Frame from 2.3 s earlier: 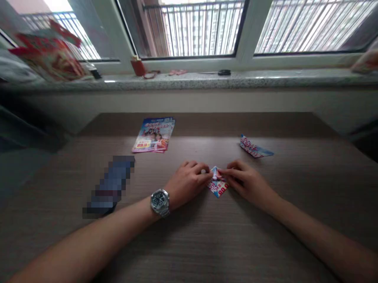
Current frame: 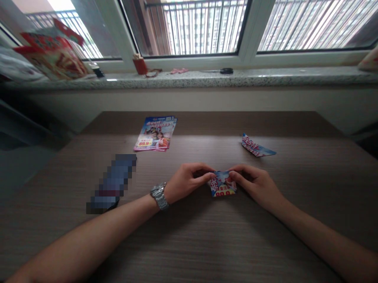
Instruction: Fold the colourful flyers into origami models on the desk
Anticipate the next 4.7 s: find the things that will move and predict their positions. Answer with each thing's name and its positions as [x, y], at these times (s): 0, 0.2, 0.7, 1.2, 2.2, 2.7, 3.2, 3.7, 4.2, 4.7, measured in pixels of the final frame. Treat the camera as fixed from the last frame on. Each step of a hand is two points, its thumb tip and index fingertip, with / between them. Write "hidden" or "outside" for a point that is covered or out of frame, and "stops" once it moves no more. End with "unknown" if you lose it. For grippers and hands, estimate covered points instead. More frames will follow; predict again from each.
colourful folded flyer square: [222, 183] [221, 183] [221, 180] [221, 179] [220, 181] [219, 181] [219, 181] [219, 182] [219, 185] [219, 193]
left hand: [215, 177]/[217, 174] [215, 175]/[217, 175] [213, 173]/[214, 173] [213, 175]/[212, 173] [215, 176]/[213, 175] [214, 175]/[211, 176] [213, 172]/[212, 176] [215, 175]/[216, 173] [213, 175]/[213, 176] [217, 183]/[216, 184]
right hand: [231, 174]/[227, 177] [230, 174]/[228, 176] [230, 173]/[228, 175] [231, 174]/[229, 174] [230, 175]/[227, 176] [229, 175]/[226, 176] [231, 175]/[227, 175] [229, 176]/[226, 177] [228, 177]/[225, 179] [226, 182]/[223, 186]

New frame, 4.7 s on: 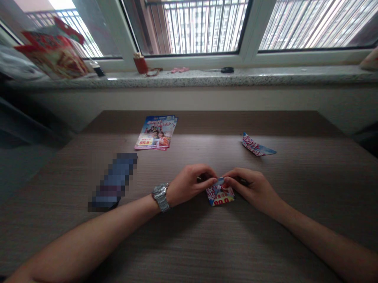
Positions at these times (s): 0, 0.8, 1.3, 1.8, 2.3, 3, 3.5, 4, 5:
colourful folded flyer square: [220, 192] [222, 195] [218, 185] [221, 187] [221, 187] [220, 182] [221, 183] [220, 187] [218, 189]
left hand: [218, 182]/[217, 183] [220, 183]/[219, 184] [214, 174]/[213, 175] [216, 178]/[213, 179] [216, 177]/[216, 179] [215, 173]/[214, 176] [214, 173]/[214, 176] [216, 177]/[216, 180] [215, 176]/[216, 179]
right hand: [227, 181]/[224, 185] [226, 183]/[223, 187] [226, 180]/[222, 176] [228, 179]/[225, 179] [227, 181]/[224, 179] [231, 176]/[229, 178] [232, 174]/[229, 181] [227, 179]/[225, 183] [227, 181]/[221, 178]

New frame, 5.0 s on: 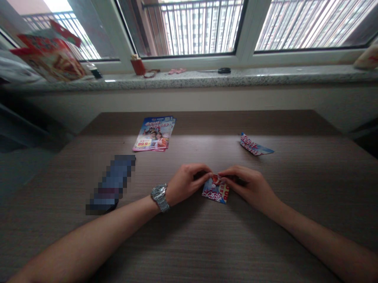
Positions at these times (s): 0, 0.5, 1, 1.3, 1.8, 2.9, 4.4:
colourful folded flyer square: [216, 189] [215, 188] [221, 186] [221, 186] [219, 186] [223, 180] [224, 178]
left hand: [213, 176]/[214, 179] [211, 175]/[214, 173] [216, 192]/[221, 177] [217, 194]/[221, 177] [215, 195]/[221, 178] [215, 201]/[224, 181] [217, 202]/[226, 182]
right hand: [224, 181]/[219, 178] [224, 180]/[218, 178] [226, 176]/[222, 176] [227, 177]/[222, 176] [229, 192]/[216, 180] [234, 183]/[221, 172] [235, 179]/[222, 168]

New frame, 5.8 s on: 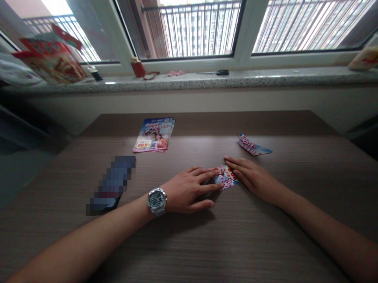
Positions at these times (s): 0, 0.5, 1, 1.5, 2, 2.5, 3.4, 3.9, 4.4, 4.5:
colourful folded flyer square: [225, 177] [224, 177] [223, 178] [220, 177] [220, 176] [222, 176] [218, 174] [218, 178] stops
left hand: [214, 205]/[225, 186] [214, 204]/[224, 185] [215, 202]/[225, 185] [212, 192]/[219, 174] [209, 182]/[215, 178] [210, 183]/[213, 177] [207, 174]/[204, 177] [207, 177]/[211, 170] [212, 182]/[215, 177] [211, 181]/[215, 172]
right hand: [236, 173]/[223, 163] [235, 175]/[224, 163] [234, 177]/[222, 167] [233, 181]/[220, 170] [234, 180]/[222, 171] [236, 177]/[227, 173] [232, 175]/[226, 171] [229, 177]/[223, 174] [227, 178]/[222, 171] [226, 178]/[221, 171]

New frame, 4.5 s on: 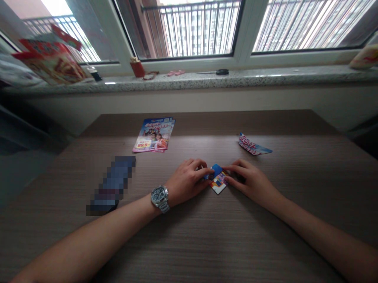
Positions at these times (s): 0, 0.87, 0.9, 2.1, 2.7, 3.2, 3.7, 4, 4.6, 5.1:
colourful folded flyer square: [217, 179] [217, 180] [217, 180] [218, 186] [219, 186] [218, 188] [218, 189] [219, 188] [218, 185] [218, 181]
left hand: [211, 181]/[215, 172] [209, 178]/[211, 170] [209, 177]/[211, 170] [209, 180]/[209, 179] [211, 185]/[210, 182] [211, 185]/[209, 183] [213, 192]/[213, 185] [213, 190]/[214, 184] [213, 186]/[214, 179] [214, 178]/[213, 177]
right hand: [226, 178]/[221, 171] [227, 179]/[222, 172] [226, 179]/[222, 173] [226, 181]/[224, 180] [228, 183]/[225, 182] [228, 195]/[218, 186] [227, 190]/[219, 187] [224, 188]/[218, 181] [225, 187]/[222, 183] [224, 187]/[223, 180]

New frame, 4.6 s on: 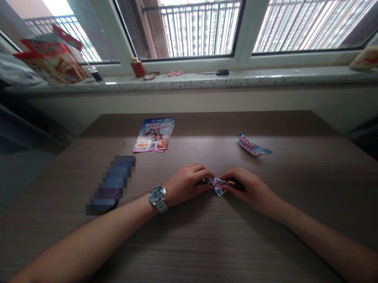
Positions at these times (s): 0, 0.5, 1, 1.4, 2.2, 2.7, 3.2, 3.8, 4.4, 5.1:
colourful folded flyer square: [218, 186] [218, 182] [216, 186] [220, 177] [216, 184] [216, 182] [216, 181] [215, 181] [215, 183] [215, 187]
left hand: [213, 187]/[213, 180] [214, 178]/[213, 177] [214, 181]/[213, 181] [218, 188]/[216, 181] [211, 179]/[218, 176] [213, 181]/[214, 176] [212, 178]/[213, 174] [211, 177]/[212, 174] [212, 179]/[213, 177] [213, 181]/[214, 179]
right hand: [224, 187]/[222, 183] [223, 188]/[222, 181] [221, 188]/[218, 185] [223, 181]/[223, 179] [224, 182]/[223, 178] [224, 180]/[225, 179] [226, 177]/[224, 176] [228, 176]/[226, 182] [225, 180]/[225, 186] [223, 182]/[222, 187]

